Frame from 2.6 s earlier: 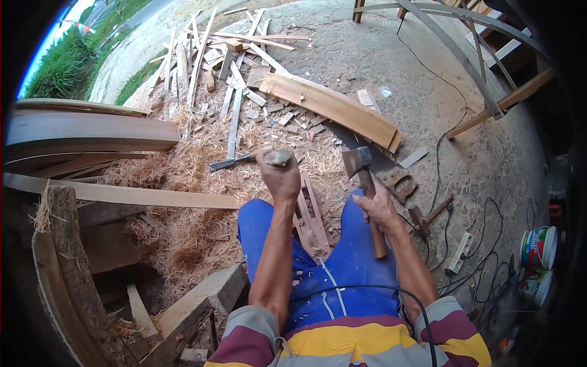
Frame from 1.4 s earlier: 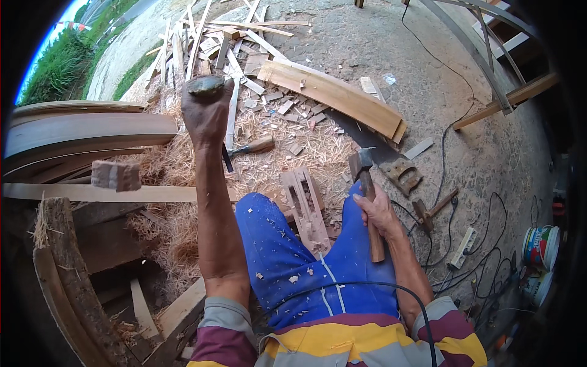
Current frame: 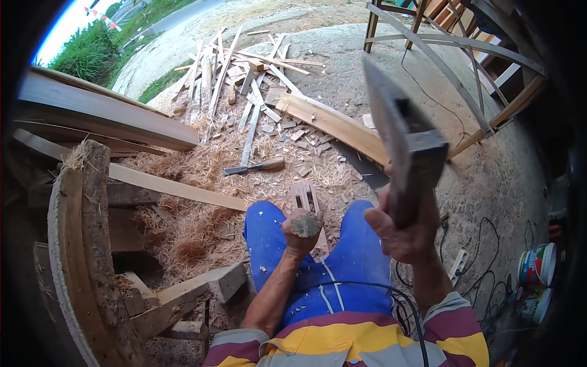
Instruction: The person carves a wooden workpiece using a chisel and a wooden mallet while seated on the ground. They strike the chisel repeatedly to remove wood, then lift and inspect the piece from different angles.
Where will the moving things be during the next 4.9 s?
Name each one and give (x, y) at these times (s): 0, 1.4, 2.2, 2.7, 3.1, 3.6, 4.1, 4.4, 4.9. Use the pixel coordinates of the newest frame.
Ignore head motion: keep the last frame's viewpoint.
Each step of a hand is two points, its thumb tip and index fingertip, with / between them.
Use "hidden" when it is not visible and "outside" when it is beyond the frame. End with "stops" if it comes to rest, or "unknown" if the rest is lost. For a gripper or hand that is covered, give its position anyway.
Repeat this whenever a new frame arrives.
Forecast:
chisel with a worn, mushroomed wooden handle: (305, 226) (261, 172) (241, 203) (249, 201) (256, 198) stops
hatchet with a wooden handle: (408, 161) (341, 202) (340, 187) stops
wide wooden plank with tenon ends: (334, 127) (334, 127) (342, 119) (340, 112) (368, 142) (404, 184) (419, 220) (402, 212) (384, 168)
left hand: (320, 210)/(314, 216) (281, 159)/(268, 162) (252, 204)/(241, 201) (280, 180)/(267, 167) (345, 159)/(365, 158) (335, 159)/(352, 152) (335, 203)/(358, 191) (321, 208)/(346, 195) (309, 207)/(334, 198)
right hand: (369, 220)/(392, 173) (343, 218)/(350, 207) (383, 157)/(397, 151) (394, 145)/(399, 141) (423, 166)/(437, 149) (551, 223)/(540, 181) (535, 163)/(494, 176) (508, 130)/(451, 169) (395, 57)/(358, 101)

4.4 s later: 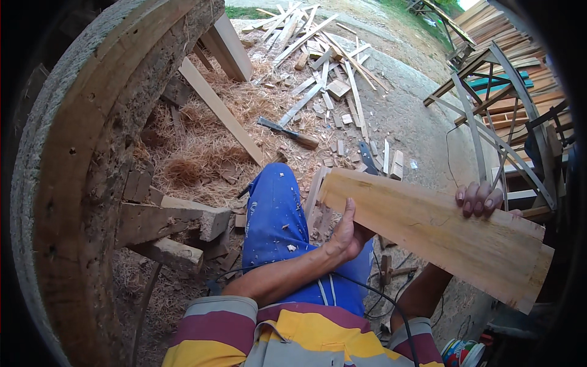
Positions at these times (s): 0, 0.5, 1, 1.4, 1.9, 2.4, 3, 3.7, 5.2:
hatchet with a wooden handle: (351, 193) (351, 193) (351, 193) (351, 193) (351, 193) (351, 193) (338, 198) (528, 141) hidden
wide wooden plank with tenon ends: (433, 229) (437, 191) (316, 66) (258, 103) (284, 126) (289, 90) (352, 88) (384, 89) (410, 121)
left hand: (350, 198)/(370, 200) (340, 192)/(363, 196) (349, 105)/(318, 64) (342, 41)/outside (317, 43)/(313, 8) (405, 58)/(386, 6) (441, 123)/(411, 30) (449, 120)/(449, 28) (485, 137)/(467, 130)
right hand: (521, 210)/(488, 210) (496, 133)/(469, 140) (434, 52)/(378, 42) (364, 118)/(337, 116) (326, 150)/(319, 163) (336, 157)/(329, 159) (347, 206)/(349, 201) (501, 167)/(518, 140) unknown

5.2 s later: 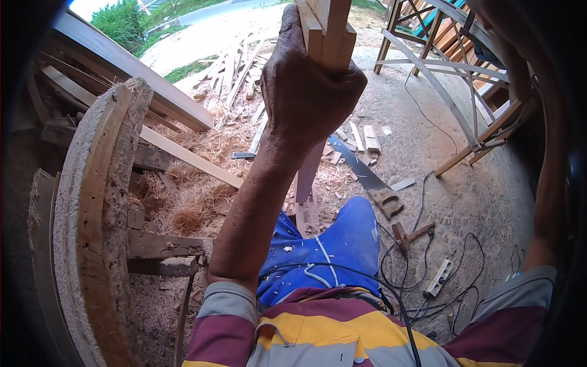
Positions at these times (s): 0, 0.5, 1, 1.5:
hatchet with a wooden handle: hidden outside (405, 141) (367, 168)
wide wooden plank with tenon ends: (316, 96) (302, 91) (249, 125) (240, 166)
left hand: (343, 66)/(325, 73) (324, 76)/(303, 65) (271, 144)/(232, 134) (233, 168)/(190, 156)

